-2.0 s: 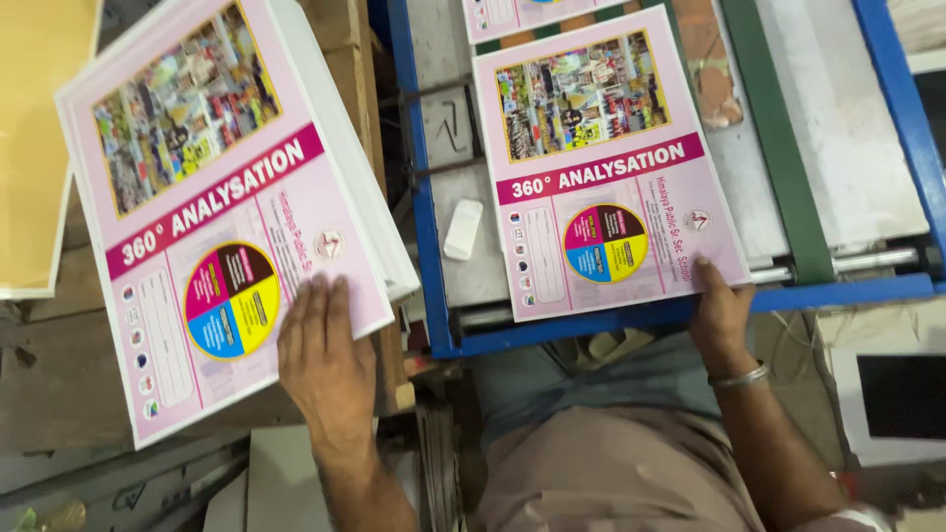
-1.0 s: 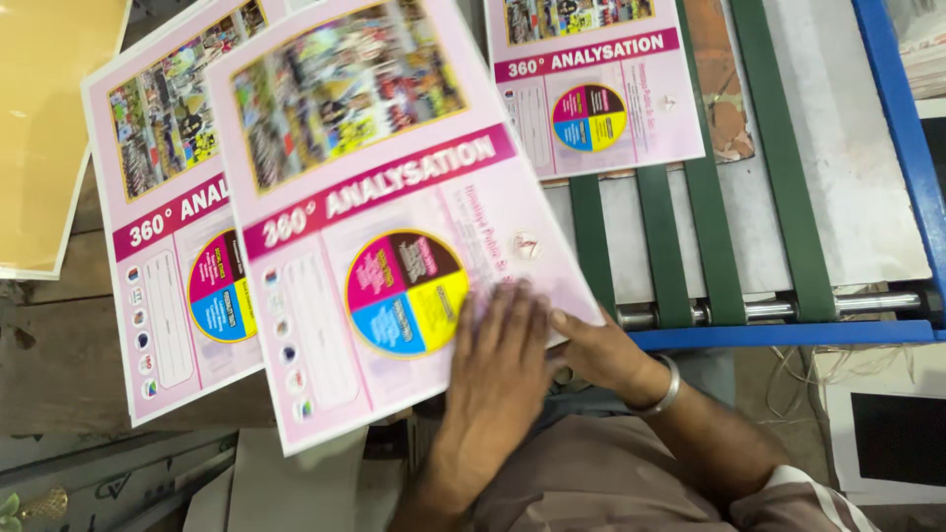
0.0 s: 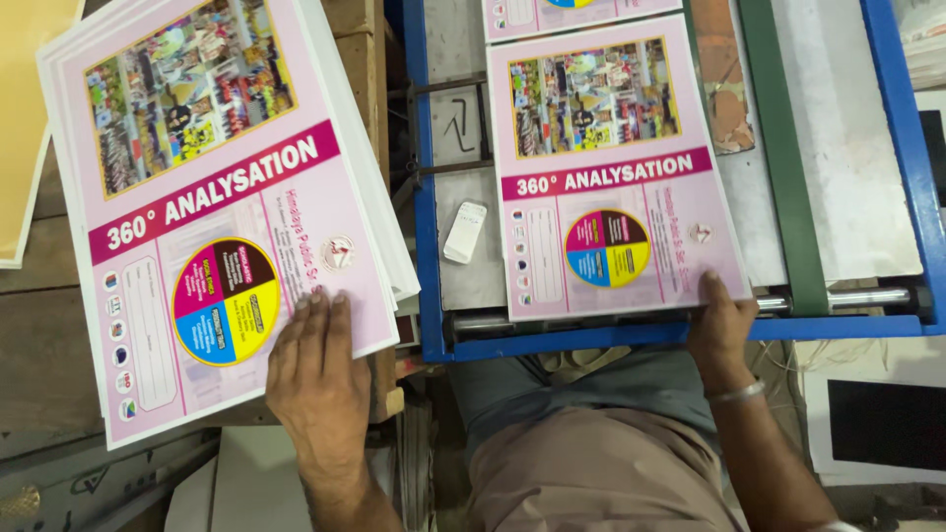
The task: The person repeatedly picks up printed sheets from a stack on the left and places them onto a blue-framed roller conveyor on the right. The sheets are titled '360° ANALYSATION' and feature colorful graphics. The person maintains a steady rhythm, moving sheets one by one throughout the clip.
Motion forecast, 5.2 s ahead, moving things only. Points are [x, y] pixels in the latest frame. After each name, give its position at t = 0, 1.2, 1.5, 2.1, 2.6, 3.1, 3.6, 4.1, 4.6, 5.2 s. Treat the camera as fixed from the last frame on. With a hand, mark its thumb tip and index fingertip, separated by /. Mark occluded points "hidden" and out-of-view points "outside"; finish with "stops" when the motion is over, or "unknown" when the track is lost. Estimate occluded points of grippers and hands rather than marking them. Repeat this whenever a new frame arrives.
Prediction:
pink printed sheet: [608, 177] [643, 55] [643, 55] hidden hidden hidden hidden hidden hidden hidden
pink printed sheet: [219, 204] [513, 171] [614, 173] [599, 156] [573, 19] [573, 19] [573, 19] [573, 19] hidden hidden
pink printed sheet: hidden [213, 198] [208, 198] [226, 208] [240, 216] [547, 137] [619, 208] [606, 147] [628, 83] [628, 83]
pink printed sheet: hidden hidden hidden hidden [77, 234] [77, 234] [211, 193] [227, 198] [229, 203] [533, 143]
left hand: [344, 332]/[338, 295] [414, 344]/[375, 305] [340, 326]/[336, 290] [368, 333]/[338, 298] [369, 346]/[344, 303] [403, 321]/[353, 267] [329, 309]/[330, 280] [355, 326]/[348, 294] [334, 342]/[322, 294] [401, 325]/[370, 285]
right hand: [709, 275]/[710, 262] [659, 239]/[657, 223] [724, 263]/[727, 241] [698, 249]/[703, 238] [605, 283]/[586, 265] [669, 239]/[674, 214] [711, 318]/[722, 291] [686, 244]/[694, 230] [615, 277]/[593, 262] [674, 226]/[675, 204]

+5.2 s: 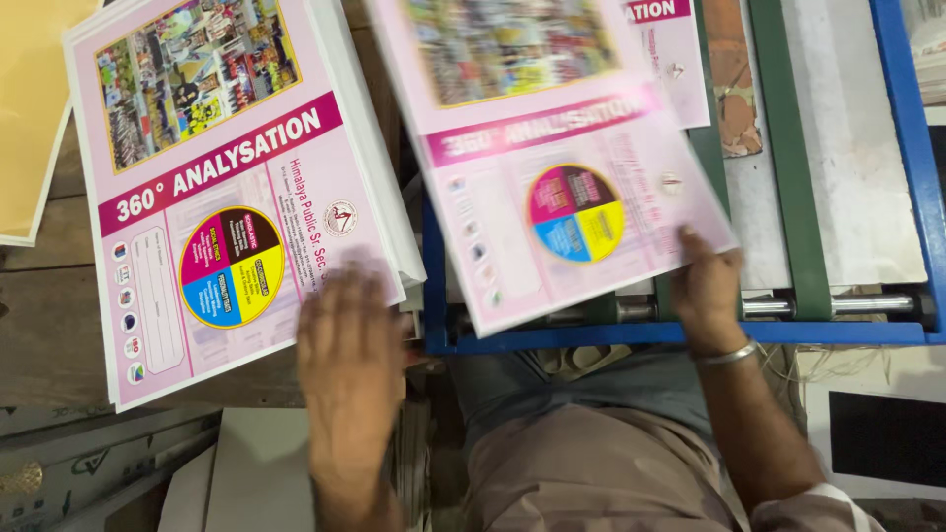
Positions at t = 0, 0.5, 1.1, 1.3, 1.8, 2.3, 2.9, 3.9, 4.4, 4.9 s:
pink printed sheet: [547, 140] [614, 202] [609, 117] [620, 80] [620, 80] [620, 80] hidden hidden hidden hidden
pink printed sheet: [226, 177] [230, 179] [236, 190] [223, 194] [444, 165] [636, 179] [615, 150] [655, 58] [655, 58] hidden
pink printed sheet: hidden hidden hidden hidden [201, 176] [217, 165] [237, 174] [515, 158] [625, 188] [610, 133]
left hand: [411, 319]/[382, 277] [341, 312]/[335, 275] [348, 334]/[344, 286] [314, 336]/[305, 284] [510, 357]/[479, 302] [353, 297]/[348, 269] [354, 309]/[346, 279] [447, 327]/[419, 288] [354, 313]/[347, 273] [376, 312]/[350, 272]
right hand: [683, 230]/[684, 209] [716, 316]/[723, 296] [677, 238]/[669, 228] [646, 260]/[633, 249] [605, 272]/[601, 241] [726, 286]/[739, 261] [691, 251]/[700, 238] [657, 240]/[656, 222] [729, 297]/[735, 278] [692, 234]/[695, 223]

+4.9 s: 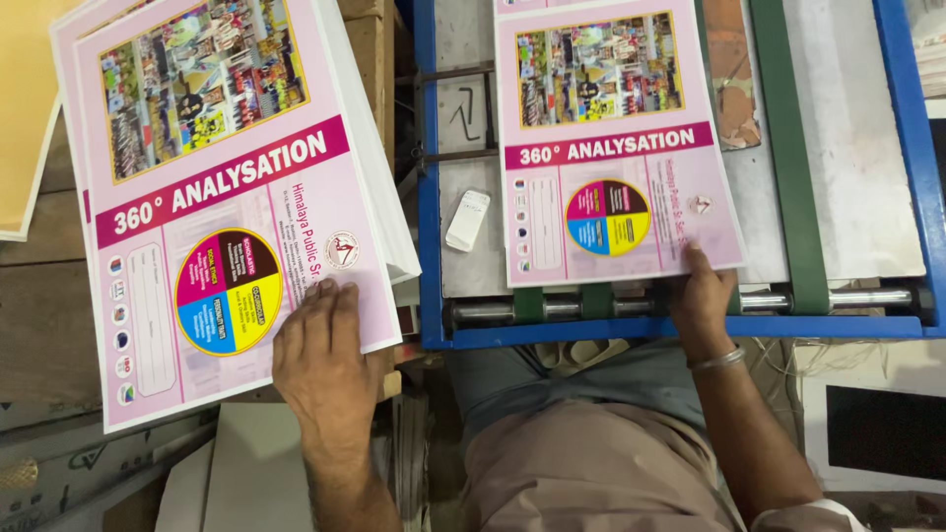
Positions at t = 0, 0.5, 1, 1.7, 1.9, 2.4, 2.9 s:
pink printed sheet: [610, 148] [609, 121] [609, 121] [609, 121] hidden hidden hidden
pink printed sheet: [229, 195] [293, 200] [559, 163] [611, 194] [613, 166] [629, 106] [629, 106]
pink printed sheet: hidden [123, 201] [123, 201] [235, 190] [241, 193] [224, 200] [486, 187]
left hand: [373, 326]/[348, 287] [444, 326]/[439, 271] [394, 292]/[358, 251] [373, 319]/[351, 277] [377, 321]/[353, 281] [321, 342]/[305, 294] [461, 352]/[428, 309]
right hand: [692, 245]/[696, 233] [604, 304]/[571, 277] [705, 243]/[708, 215] [718, 302]/[723, 288] [711, 265]/[722, 261] [624, 285]/[607, 268] [642, 259]/[628, 234]

